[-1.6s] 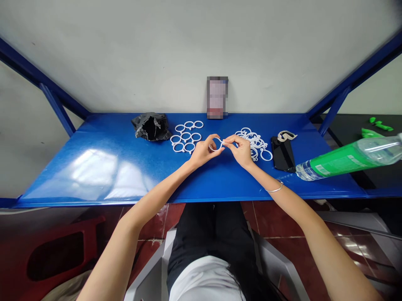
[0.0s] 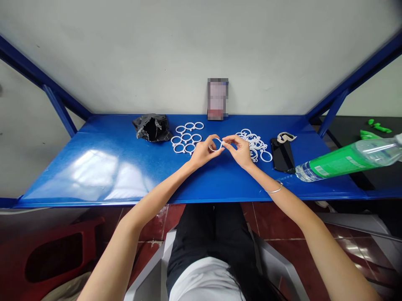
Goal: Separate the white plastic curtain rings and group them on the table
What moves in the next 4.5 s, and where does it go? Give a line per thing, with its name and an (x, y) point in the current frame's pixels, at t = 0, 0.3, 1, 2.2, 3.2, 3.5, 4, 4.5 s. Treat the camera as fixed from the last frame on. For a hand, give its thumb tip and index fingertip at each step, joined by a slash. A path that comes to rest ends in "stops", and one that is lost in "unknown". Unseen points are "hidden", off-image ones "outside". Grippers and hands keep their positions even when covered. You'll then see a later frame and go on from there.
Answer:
left hand: (224, 149)/(220, 139) (224, 149)/(220, 139) (224, 149)/(220, 140) (224, 150)/(220, 140) (224, 150)/(220, 141) (224, 150)/(220, 141) (224, 148)/(219, 142) (219, 135)/(220, 149)

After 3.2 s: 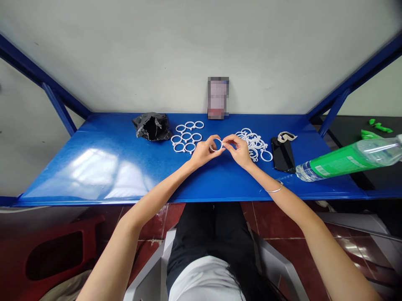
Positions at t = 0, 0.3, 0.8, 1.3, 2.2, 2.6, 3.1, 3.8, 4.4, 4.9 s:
left hand: (225, 149)/(220, 140) (224, 149)/(220, 140) (225, 147)/(220, 141) (220, 134)/(220, 149) (227, 147)/(221, 136) (227, 147)/(221, 136) (226, 147)/(220, 134) (223, 145)/(223, 131) (224, 149)/(222, 147) (224, 158)/(221, 157)
right hand: (223, 142)/(222, 144) (222, 142)/(222, 144) (222, 143)/(221, 141) (222, 143)/(219, 142) (225, 140)/(223, 141) (224, 141)/(222, 139) (225, 141)/(222, 138) (220, 144)/(222, 143) (219, 147)/(223, 153) (219, 151)/(222, 151)

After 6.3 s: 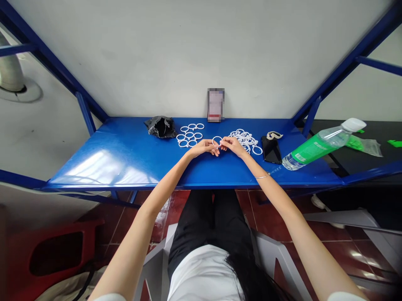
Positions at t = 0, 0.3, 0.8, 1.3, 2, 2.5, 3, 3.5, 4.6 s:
white plastic curtain ring: (217, 141) (218, 141) (222, 142) (219, 141) (198, 125) (196, 122) stops
white plastic curtain ring: hidden hidden hidden hidden hidden hidden (234, 132) (217, 132) (212, 136)
left hand: (219, 146)/(218, 149) (219, 146)/(217, 147) (220, 147)/(218, 143) (218, 143)/(218, 143) (204, 128)/(206, 130) (196, 129)/(199, 130) (206, 131)/(206, 126) (220, 138)/(217, 126) (213, 131)/(214, 132)
right hand: (219, 142)/(222, 147) (219, 142)/(222, 147) (220, 140)/(219, 142) (220, 141)/(217, 138) (232, 136)/(229, 132) (232, 136)/(231, 134) (232, 131)/(231, 132) (219, 128)/(220, 129) (217, 136)/(215, 132)

